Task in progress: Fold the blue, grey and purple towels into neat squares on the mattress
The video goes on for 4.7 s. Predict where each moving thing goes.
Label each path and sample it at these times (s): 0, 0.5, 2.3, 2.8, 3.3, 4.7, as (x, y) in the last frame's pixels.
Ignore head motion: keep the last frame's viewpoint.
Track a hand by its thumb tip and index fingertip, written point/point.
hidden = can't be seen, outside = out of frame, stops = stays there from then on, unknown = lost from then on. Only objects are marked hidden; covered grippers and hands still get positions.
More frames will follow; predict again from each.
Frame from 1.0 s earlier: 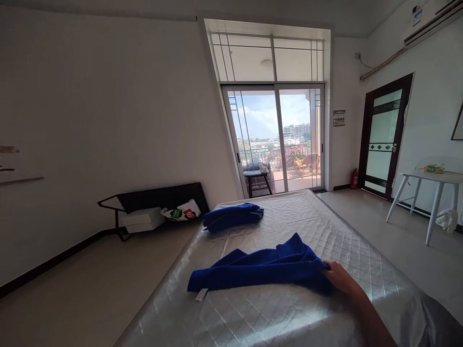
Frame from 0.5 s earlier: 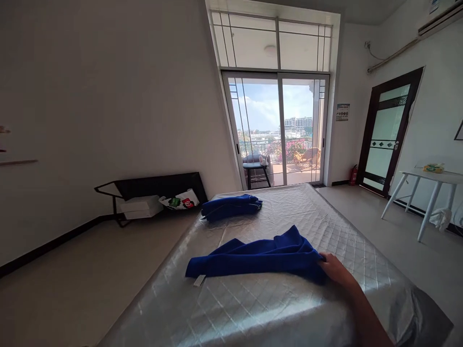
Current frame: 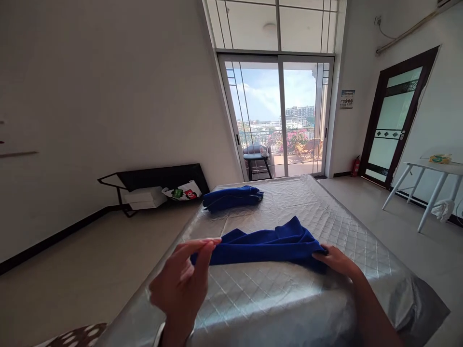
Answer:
blue towel: (262, 247) (268, 244) (257, 306) (255, 225) (253, 225) (266, 255)
left hand: (211, 243)/(214, 231) (215, 260)/(214, 248) unknown
right hand: (313, 253)/(311, 254) (321, 239)/(320, 241) (417, 234)/(408, 228) (343, 179)/(343, 182) (335, 220)/(330, 223) (308, 218)/(308, 211)

